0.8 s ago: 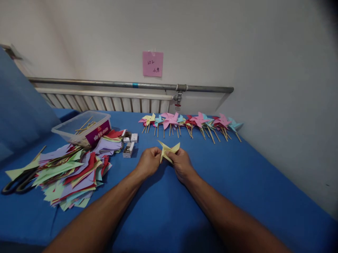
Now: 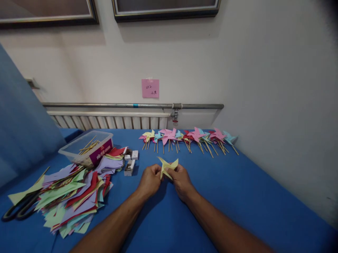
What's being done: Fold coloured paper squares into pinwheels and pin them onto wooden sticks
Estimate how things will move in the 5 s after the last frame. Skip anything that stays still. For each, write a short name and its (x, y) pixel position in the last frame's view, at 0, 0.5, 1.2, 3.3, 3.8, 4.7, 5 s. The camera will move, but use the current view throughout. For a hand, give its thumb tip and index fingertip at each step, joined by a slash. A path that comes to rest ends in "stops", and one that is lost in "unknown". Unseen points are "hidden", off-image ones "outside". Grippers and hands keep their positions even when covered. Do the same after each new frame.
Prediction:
yellow paper pinwheel on a wooden stick: (167, 167) (167, 168) (165, 164) (155, 150) (178, 132) stops
right hand: (165, 167)/(167, 164) (165, 167)/(168, 164) (166, 164)/(167, 165) (163, 172)/(163, 178) (182, 147)/(179, 152) (180, 150)/(178, 151) (156, 174)/(155, 181)

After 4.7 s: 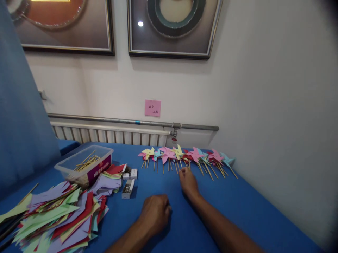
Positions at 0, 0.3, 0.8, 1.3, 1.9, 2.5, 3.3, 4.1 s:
yellow paper square: hidden hidden hidden hidden hidden (84, 218) (93, 207) (167, 190)
right hand: (180, 170)/(178, 172) (158, 198)/(157, 206) (162, 190)/(163, 203) (162, 190)/(162, 204) (160, 190)/(164, 205) stops

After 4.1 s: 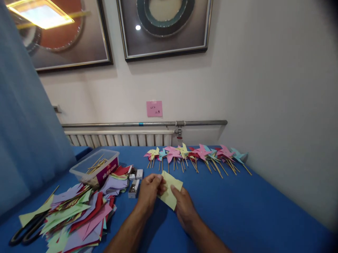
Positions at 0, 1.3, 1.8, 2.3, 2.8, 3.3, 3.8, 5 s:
left hand: (162, 173)/(163, 181) (161, 182)/(163, 184) (162, 187)/(170, 187) (161, 187)/(169, 187) (163, 179)/(163, 185) (167, 186)/(163, 188) stops

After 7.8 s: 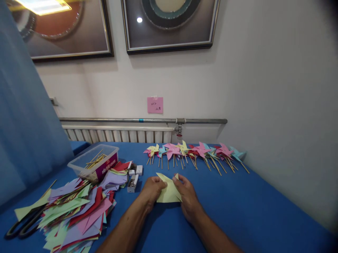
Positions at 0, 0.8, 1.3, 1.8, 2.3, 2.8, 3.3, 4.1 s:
right hand: (172, 176)/(173, 175) (170, 177)/(171, 186) (169, 179)/(165, 180) (167, 182)/(166, 182) (169, 180)/(168, 181) stops

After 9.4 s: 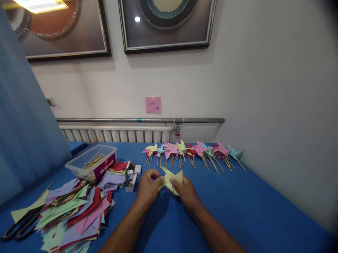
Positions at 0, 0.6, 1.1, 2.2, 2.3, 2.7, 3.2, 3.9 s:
yellow paper square: (171, 181) (169, 184) (168, 184) (162, 183) (162, 183) (165, 184) stops
left hand: (162, 177)/(161, 178) (169, 183)/(163, 184) (167, 183)/(162, 185) unknown
right hand: (168, 177)/(168, 179) (166, 181)/(165, 183) (166, 181)/(164, 181) (168, 188)/(162, 189) (167, 188)/(163, 190) (167, 183)/(168, 189) (166, 182)/(169, 184) (167, 182)/(172, 167)

